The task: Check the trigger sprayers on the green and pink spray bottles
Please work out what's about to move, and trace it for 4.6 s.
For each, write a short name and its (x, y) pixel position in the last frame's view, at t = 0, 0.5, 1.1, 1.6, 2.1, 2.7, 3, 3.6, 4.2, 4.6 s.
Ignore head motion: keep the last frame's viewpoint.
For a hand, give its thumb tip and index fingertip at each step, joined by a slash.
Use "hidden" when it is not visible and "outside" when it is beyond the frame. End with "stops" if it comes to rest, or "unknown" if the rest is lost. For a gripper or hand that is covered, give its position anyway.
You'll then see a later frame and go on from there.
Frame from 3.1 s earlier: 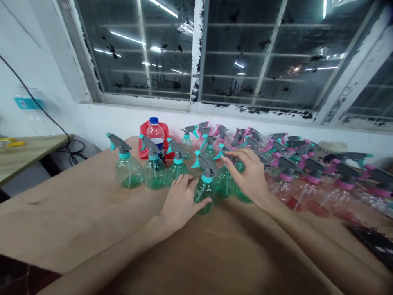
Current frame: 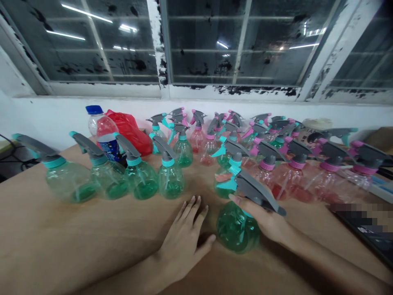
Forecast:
left hand: (211, 237)/(208, 208) (212, 238)/(209, 210) (213, 247)/(211, 210) unknown
right hand: (231, 196)/(221, 185) (235, 198)/(242, 210) (232, 194)/(227, 197) (233, 196)/(236, 199) (236, 197)/(240, 205) (235, 197)/(232, 196) (235, 197)/(224, 181) (235, 198)/(227, 187) (237, 199)/(233, 196) (238, 199)/(232, 196)

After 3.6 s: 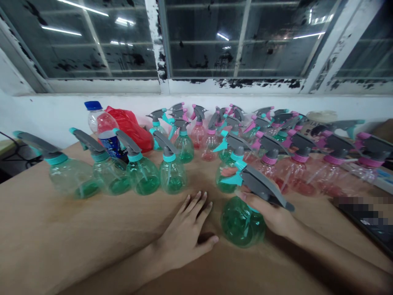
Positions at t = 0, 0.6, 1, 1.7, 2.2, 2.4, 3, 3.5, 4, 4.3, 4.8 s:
green spray bottle: (244, 219) (245, 220) (244, 220) (244, 220) (245, 220) (245, 220) (244, 220) (243, 219) (237, 214) (219, 201) (207, 184)
right hand: (237, 191)/(228, 181) (238, 193)/(234, 189) (239, 193)/(234, 190) (239, 193)/(240, 192) (239, 193)/(235, 192) (238, 193)/(227, 181) (234, 191)/(238, 189) (240, 211)/(246, 194) (245, 228)/(252, 203) (223, 212)/(230, 187) (202, 189)/(213, 173)

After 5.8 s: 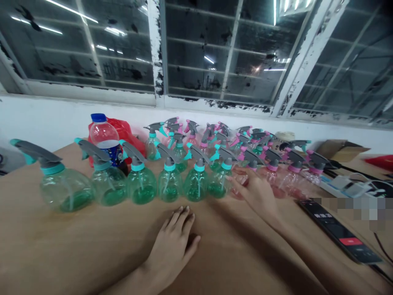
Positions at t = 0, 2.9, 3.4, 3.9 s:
green spray bottle: (220, 181) hidden hidden (237, 211)
left hand: (196, 237)/(194, 217) (222, 258)/(219, 219) stops

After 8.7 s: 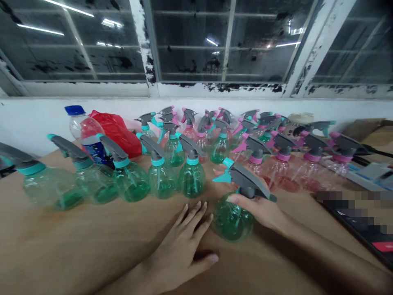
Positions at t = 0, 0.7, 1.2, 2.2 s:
green spray bottle: (234, 216) (231, 209) (222, 180) (220, 175)
left hand: (217, 259)/(214, 217) (218, 259)/(213, 218) (218, 258)/(212, 217) (216, 245)/(216, 217)
right hand: (224, 195)/(221, 174) (235, 217)/(242, 190) (221, 180)/(231, 165) (250, 174)/(261, 162)

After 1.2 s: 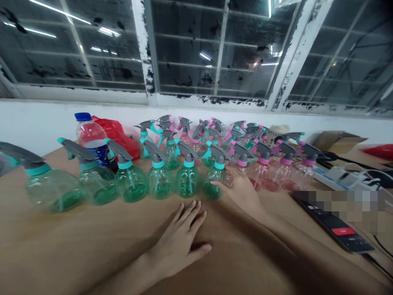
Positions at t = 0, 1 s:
left hand: (211, 248)/(207, 214) (209, 237)/(209, 213)
right hand: (214, 181)/(222, 168) (238, 175)/(248, 165)

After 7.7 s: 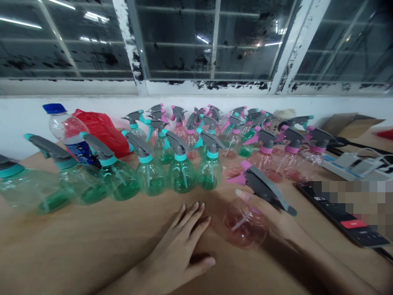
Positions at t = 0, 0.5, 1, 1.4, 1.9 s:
pink spray bottle: (246, 222) (247, 222) (248, 222) (246, 220) (250, 209)

